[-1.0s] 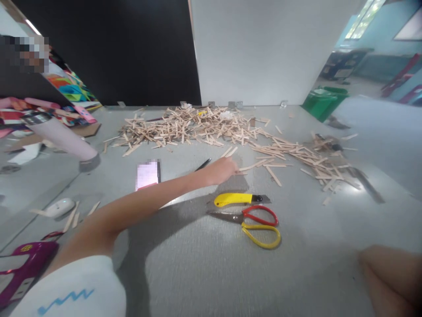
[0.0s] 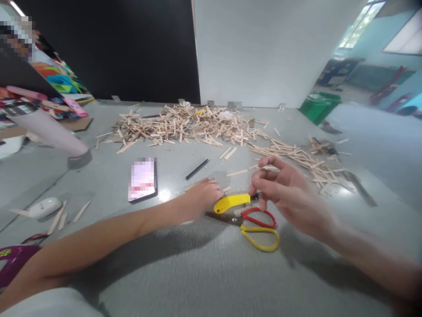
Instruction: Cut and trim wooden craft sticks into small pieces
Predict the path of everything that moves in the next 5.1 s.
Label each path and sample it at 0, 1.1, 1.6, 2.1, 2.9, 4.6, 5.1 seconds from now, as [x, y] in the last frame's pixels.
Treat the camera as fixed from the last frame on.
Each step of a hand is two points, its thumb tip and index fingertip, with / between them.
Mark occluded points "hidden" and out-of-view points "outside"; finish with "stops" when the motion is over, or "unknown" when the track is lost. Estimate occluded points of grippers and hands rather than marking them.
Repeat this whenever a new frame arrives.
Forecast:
yellow utility knife: [237, 201] [237, 201] [234, 203] [249, 192] [275, 173] stops
red and yellow scissors: [248, 225] [248, 225] [248, 225] [248, 225] [248, 225] [298, 189] [301, 192]
black pencil: [197, 169] [197, 169] [197, 169] hidden hidden [201, 165] [233, 197]
plain wooden craft stick: [224, 190] [212, 198] stops
left hand: [213, 201]/[217, 204] [206, 169]/[210, 172] [205, 178]/[204, 177] [211, 168]/[212, 166] [215, 172]/[217, 171] [199, 168]/[198, 173] [225, 196]/[225, 200]
right hand: [249, 180]/[261, 168] [237, 193]/[245, 179] [241, 203]/[233, 203] unknown

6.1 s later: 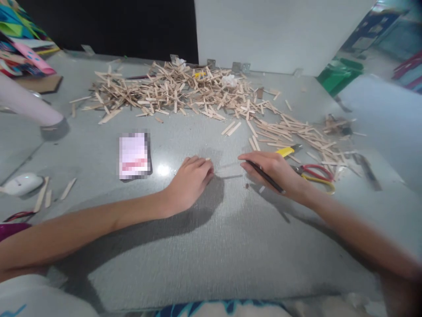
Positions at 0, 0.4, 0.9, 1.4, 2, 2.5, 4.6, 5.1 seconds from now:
black pencil: [265, 176] [252, 204] [245, 234] [234, 152] [218, 148] [214, 222] [245, 161] [229, 184]
wooden craft stick with dark mark: [195, 163] [195, 163] [199, 160] [184, 123] [184, 128] [182, 122] [194, 176] [194, 176]
plain wooden craft stick: [228, 165] [224, 189] [213, 215] [221, 144] [204, 140] [182, 208] [228, 146] hidden
left hand: [211, 174]/[210, 179] [212, 183]/[212, 188] [191, 161]/[188, 166] [178, 132]/[175, 137] [179, 137]/[174, 142] [178, 132]/[174, 137] unknown
right hand: [243, 165]/[236, 163] [231, 190]/[234, 193] [227, 210]/[230, 218] [229, 142]/[231, 151] [209, 142]/[214, 148] [199, 201]/[201, 207] [234, 146]/[238, 153] [215, 169]/[219, 174]

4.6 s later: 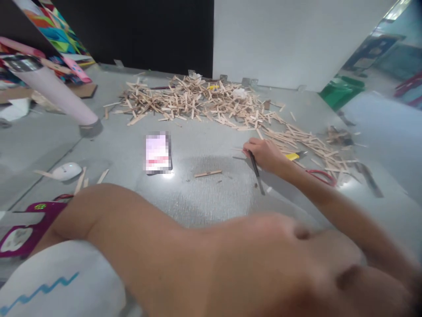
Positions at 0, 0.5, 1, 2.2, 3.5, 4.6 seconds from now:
black pencil: [253, 163] [238, 182] [230, 134] [264, 169] [277, 165] [265, 176]
right hand: [244, 149]/[247, 156] [227, 169]/[230, 174] [226, 125]/[226, 129] [237, 175]/[243, 180] [241, 163]/[254, 173] [236, 178]/[251, 184]

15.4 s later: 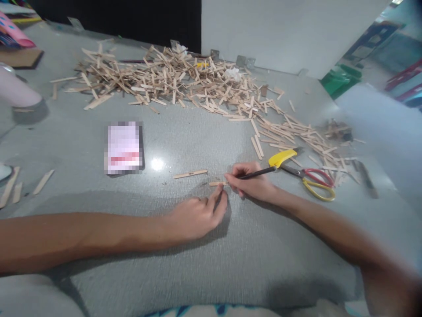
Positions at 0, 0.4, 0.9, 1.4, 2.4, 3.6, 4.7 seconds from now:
black pencil: [254, 173] [254, 173] [254, 173] [256, 173] [256, 173] [224, 149] [229, 142]
right hand: [222, 177]/[236, 185] [223, 177]/[238, 185] [224, 177]/[239, 185] [226, 177]/[239, 186] [227, 177]/[240, 185] [235, 155]/[233, 144] [291, 145]/[286, 151]

